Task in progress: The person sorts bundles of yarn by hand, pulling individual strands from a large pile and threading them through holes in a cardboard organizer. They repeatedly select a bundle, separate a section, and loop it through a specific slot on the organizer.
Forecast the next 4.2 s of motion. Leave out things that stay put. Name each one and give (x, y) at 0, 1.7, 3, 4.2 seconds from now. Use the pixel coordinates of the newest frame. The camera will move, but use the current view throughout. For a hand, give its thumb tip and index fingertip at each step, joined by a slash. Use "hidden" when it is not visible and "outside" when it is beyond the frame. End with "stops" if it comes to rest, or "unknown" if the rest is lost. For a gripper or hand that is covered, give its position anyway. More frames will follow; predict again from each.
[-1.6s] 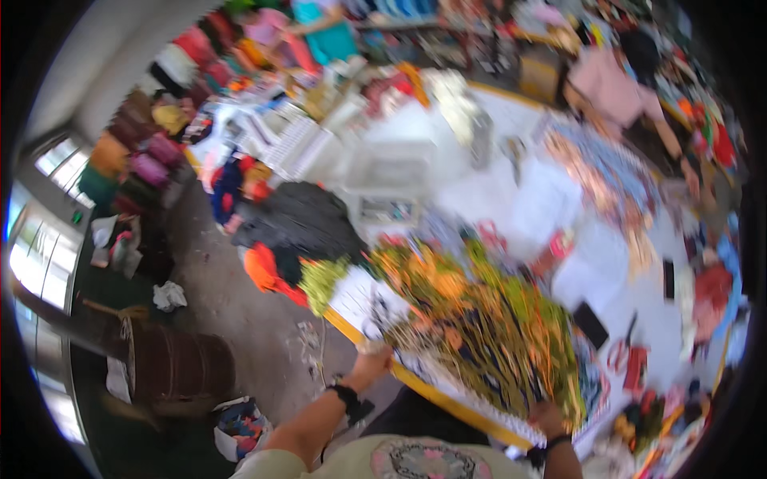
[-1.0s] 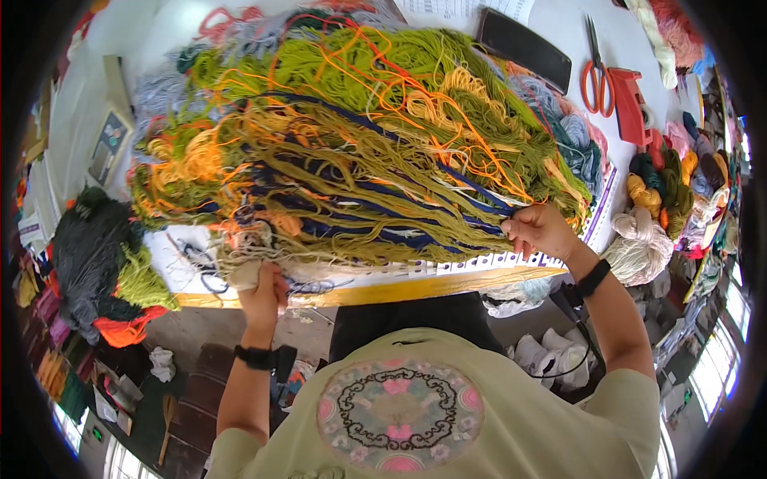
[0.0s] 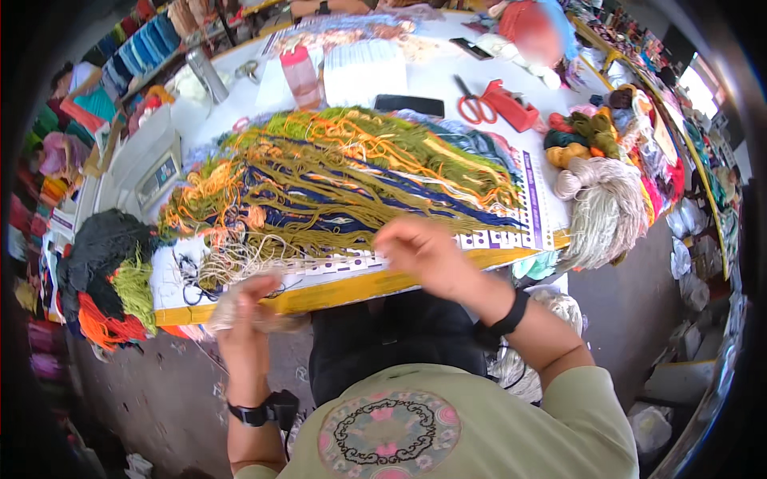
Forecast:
beige yarn bundle: (240, 314) (307, 298) (357, 268) (330, 282)
left hand: (242, 293)/(259, 282) (308, 256)/(327, 245) (397, 256)/(404, 257) (314, 235)/(355, 216)
right hand: (380, 252)/(379, 248) (477, 214)/(471, 213) (395, 247)/(397, 239) (358, 266)/(355, 261)

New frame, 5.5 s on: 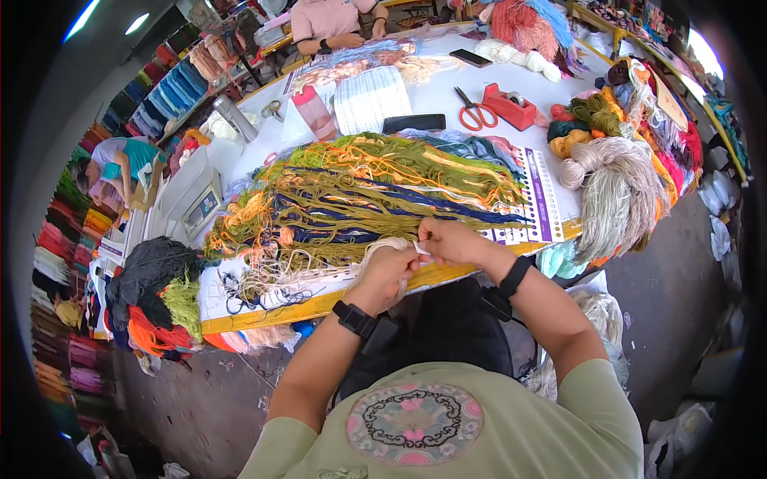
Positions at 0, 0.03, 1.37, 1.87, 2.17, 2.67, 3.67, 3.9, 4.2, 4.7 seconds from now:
beige yarn bundle: (386, 256) (386, 256) (249, 293) (357, 264) (337, 280) (358, 277) (393, 262) (402, 258) (401, 251) (273, 285)
left hand: (417, 251)/(421, 258) (417, 251)/(421, 258) (222, 245)/(235, 246) (342, 226)/(381, 214) (320, 236)/(350, 238) (380, 243)/(392, 243) (403, 242)/(407, 241) (417, 248)/(428, 240) (435, 253)/(437, 253) (245, 240)/(246, 246)
right hand: (423, 244)/(427, 244) (423, 245)/(427, 245) (425, 246)/(425, 240) (375, 255)/(373, 252) (441, 202)/(434, 206) (460, 224)/(457, 221) (427, 242)/(432, 244) (424, 247)/(429, 244) (427, 246)/(422, 240) (433, 250)/(428, 244)

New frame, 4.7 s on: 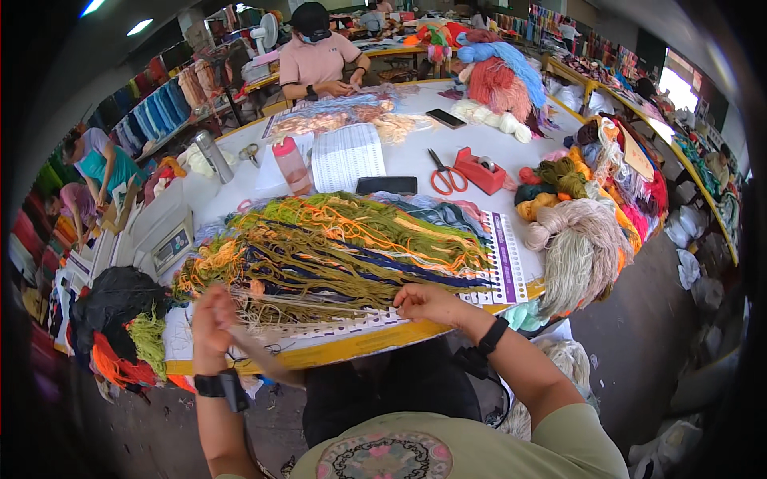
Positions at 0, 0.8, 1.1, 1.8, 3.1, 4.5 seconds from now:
beige yarn bundle: (243, 339) (252, 338) (258, 338) (251, 342) (353, 324) (256, 357)
left hand: (217, 292)/(218, 298) (273, 321)/(278, 323) (278, 323)/(280, 325) (274, 323)/(277, 324) (346, 297)/(383, 286) (222, 303)/(233, 290)
right hand: (400, 313)/(396, 307) outside outside outside (375, 317)/(376, 318) (637, 258)/(636, 263)

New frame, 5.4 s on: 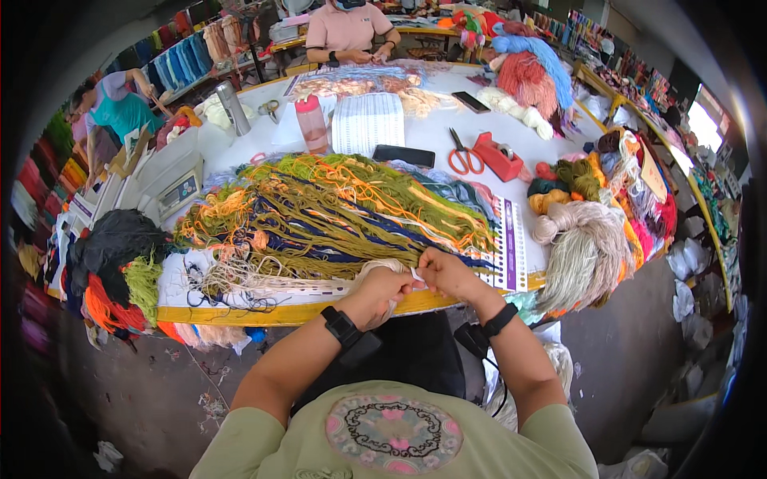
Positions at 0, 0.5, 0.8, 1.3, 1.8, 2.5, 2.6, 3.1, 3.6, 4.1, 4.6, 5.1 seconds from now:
beige yarn bundle: (381, 275) (387, 281) (381, 272) (256, 303) (276, 296) (271, 273) (291, 275) (344, 280) (351, 279) (303, 296) (381, 268) (394, 276)
left hand: (412, 276)/(416, 281) (408, 273)/(420, 271) (415, 280)/(414, 283) (247, 234)/(255, 247) (253, 237)/(266, 241) (253, 223)/(287, 225) (271, 225)/(316, 225) (335, 233)/(378, 232) (355, 249)/(379, 248) (306, 241)/(322, 234) (419, 272)/(417, 284) (423, 274)/(424, 282)
right hand: (419, 271)/(425, 272) (419, 275)/(420, 270) (411, 270)/(408, 260) (411, 271)/(414, 270) (411, 270)/(413, 268) (400, 275)/(401, 269) (378, 274)/(378, 265) (365, 274)/(366, 272) (412, 258)/(410, 258) (579, 260)/(575, 254) (431, 267)/(431, 266) (429, 273)/(433, 272)

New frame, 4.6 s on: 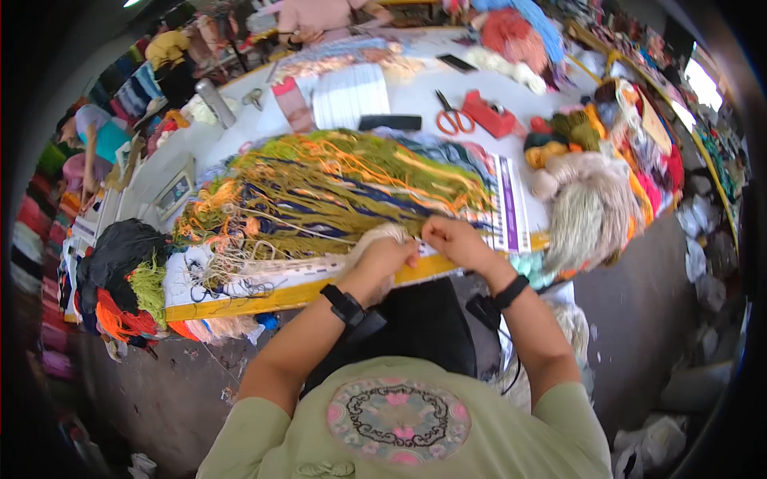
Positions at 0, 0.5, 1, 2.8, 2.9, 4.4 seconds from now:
beige yarn bundle: (379, 245) (393, 252) (387, 255) (268, 276) (259, 275) (397, 260)
left hand: (418, 246)/(418, 259) (422, 248)/(424, 256) (405, 239)/(414, 238) (229, 213)/(243, 208) (209, 215)/(220, 208) (420, 247)/(422, 252)
right hand: (430, 240)/(431, 239) (428, 247)/(433, 246) (433, 247)/(431, 244) (609, 223)/(608, 231) (625, 230)/(627, 238) (432, 243)/(435, 240)

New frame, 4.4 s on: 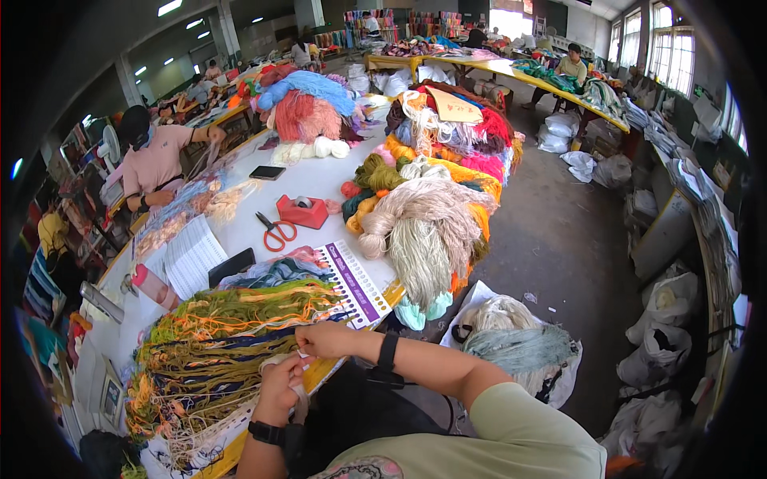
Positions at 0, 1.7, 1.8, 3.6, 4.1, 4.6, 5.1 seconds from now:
beige yarn bundle: (288, 378) (253, 414) (242, 417) (256, 407) (289, 362) (279, 364) (300, 360)
left hand: (298, 357)/(303, 361) (239, 365)/(244, 378) (215, 371)/(220, 383) (244, 369)/(251, 361) (312, 347)/(316, 348) (303, 348)/(307, 348) (329, 350)/(335, 347)
right hand: (306, 348)/(308, 345) (312, 348)/(312, 347) (312, 348)/(313, 347) (364, 292)/(358, 292) (323, 341)/(323, 339) (320, 341)/(325, 339) (317, 345)/(318, 337)

